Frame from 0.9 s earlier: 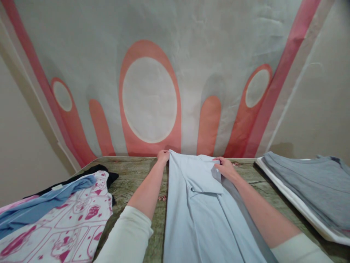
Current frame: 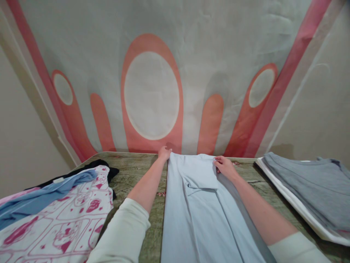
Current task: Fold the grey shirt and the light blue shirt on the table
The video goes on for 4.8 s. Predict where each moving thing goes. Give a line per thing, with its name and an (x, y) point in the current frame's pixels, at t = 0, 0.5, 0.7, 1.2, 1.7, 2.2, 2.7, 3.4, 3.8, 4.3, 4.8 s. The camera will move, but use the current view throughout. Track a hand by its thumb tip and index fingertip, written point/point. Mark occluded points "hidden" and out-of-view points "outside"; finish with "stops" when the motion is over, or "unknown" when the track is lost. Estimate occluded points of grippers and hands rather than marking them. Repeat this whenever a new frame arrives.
light blue shirt: (201, 208) (202, 210) (202, 211) (203, 214) (202, 217) (202, 216) (204, 220) (204, 221) (204, 219) (203, 217) (205, 225)
left hand: (171, 150)/(168, 147) (169, 157)/(166, 151) (170, 158)/(166, 153) (168, 159)/(168, 156) (190, 174)/(187, 166) (177, 170)/(176, 163) (184, 177)/(182, 170) (197, 186)/(197, 177) (201, 193)/(204, 184) (188, 180)/(187, 171) (190, 179)/(188, 169)
right hand: (214, 161)/(213, 159) (213, 163)/(213, 160) (213, 162)/(213, 160) (213, 163)/(212, 160) (213, 162)/(213, 159) (213, 162)/(213, 159) (212, 162)/(212, 159) (212, 162)/(214, 157) (212, 162)/(213, 158) (213, 165)/(210, 165) (209, 170)/(206, 163)

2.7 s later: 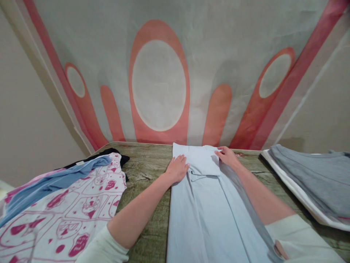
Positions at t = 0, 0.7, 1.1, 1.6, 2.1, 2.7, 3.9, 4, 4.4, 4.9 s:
light blue shirt: (206, 203) (206, 204) (206, 202) (206, 201) (207, 207) (212, 228) (215, 253) (216, 254) (215, 250) (213, 241)
left hand: (188, 165)/(187, 159) (201, 173)/(201, 165) (204, 179)/(208, 171) (193, 167)/(192, 160) (194, 167)/(193, 159) (191, 194)/(191, 181) (192, 215)/(195, 197) (192, 214)/(195, 196) (191, 215)/(195, 197) (197, 231)/(197, 202)
right hand: (216, 152)/(217, 150) (217, 153)/(218, 149) (216, 153)/(217, 149) (217, 156)/(214, 156) (213, 159)/(210, 154) (224, 195)/(219, 181) outside outside outside (230, 233)/(223, 203)

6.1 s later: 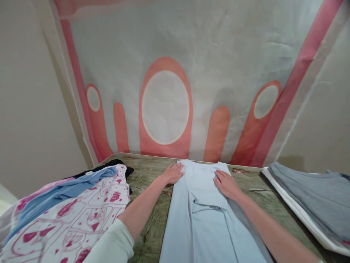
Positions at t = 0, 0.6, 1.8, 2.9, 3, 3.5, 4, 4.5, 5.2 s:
light blue shirt: (206, 215) (206, 210) (207, 206) (206, 206) (205, 206) (206, 207) stops
left hand: (184, 172)/(184, 166) (178, 162)/(176, 159) (179, 159)/(177, 160) (202, 171)/(202, 166) (202, 171)/(201, 166) (202, 172)/(201, 166) (202, 172)/(201, 165) (177, 160)/(178, 157) (177, 161)/(178, 157)
right hand: (215, 178)/(215, 172) (224, 170)/(224, 167) (223, 163)/(223, 164) (227, 168)/(228, 170) (227, 168)/(228, 170) (229, 168)/(230, 169) (221, 171)/(223, 165) (221, 171)/(220, 168) (215, 173)/(219, 175)

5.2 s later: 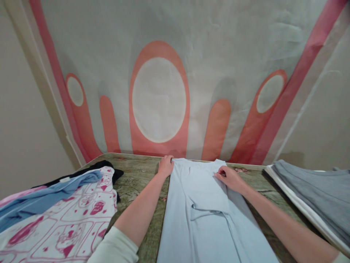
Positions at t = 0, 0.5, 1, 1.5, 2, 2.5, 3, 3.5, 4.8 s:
light blue shirt: (208, 216) (209, 215) (209, 215) (211, 224) (209, 223) (209, 220) (210, 225) (211, 221) (210, 224)
left hand: (173, 161)/(174, 157) (174, 160)/(175, 158) (177, 162)/(180, 162) (184, 168)/(184, 162) (195, 174)/(189, 164) (195, 174)/(190, 164) (206, 183)/(202, 172) (238, 224)/(233, 208) (215, 192)/(213, 181)
right hand: (216, 174)/(219, 176) (221, 173)/(222, 171) (221, 174)/(221, 172) (223, 180)/(220, 170) (225, 187)/(218, 175) (231, 190)/(227, 187) (232, 185)/(230, 187) (232, 179)/(231, 176) (217, 196)/(213, 180)

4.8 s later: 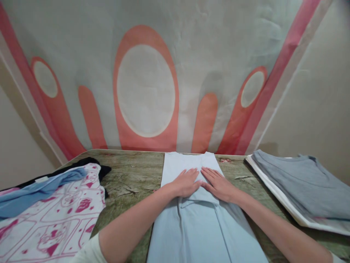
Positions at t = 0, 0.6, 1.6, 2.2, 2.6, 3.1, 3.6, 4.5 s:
light blue shirt: (197, 210) (199, 219) outside outside (208, 257) outside outside outside
left hand: (202, 182)/(200, 172) (176, 168)/(174, 160) (183, 212)/(184, 194) (185, 197)/(184, 181) (185, 191)/(183, 178) outside/(196, 231) outside/(202, 262) outside
right hand: (203, 185)/(200, 171) (205, 185)/(202, 172) outside/(177, 250) (225, 257)/(211, 221) (228, 237)/(220, 207) (228, 237)/(221, 207) outside/(220, 236) outside

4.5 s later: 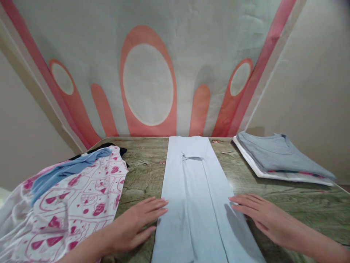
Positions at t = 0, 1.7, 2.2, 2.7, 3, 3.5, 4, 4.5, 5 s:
light blue shirt: (195, 197) hidden (193, 161) (191, 166) (190, 167) (191, 163) (192, 166) (192, 164) (192, 164)

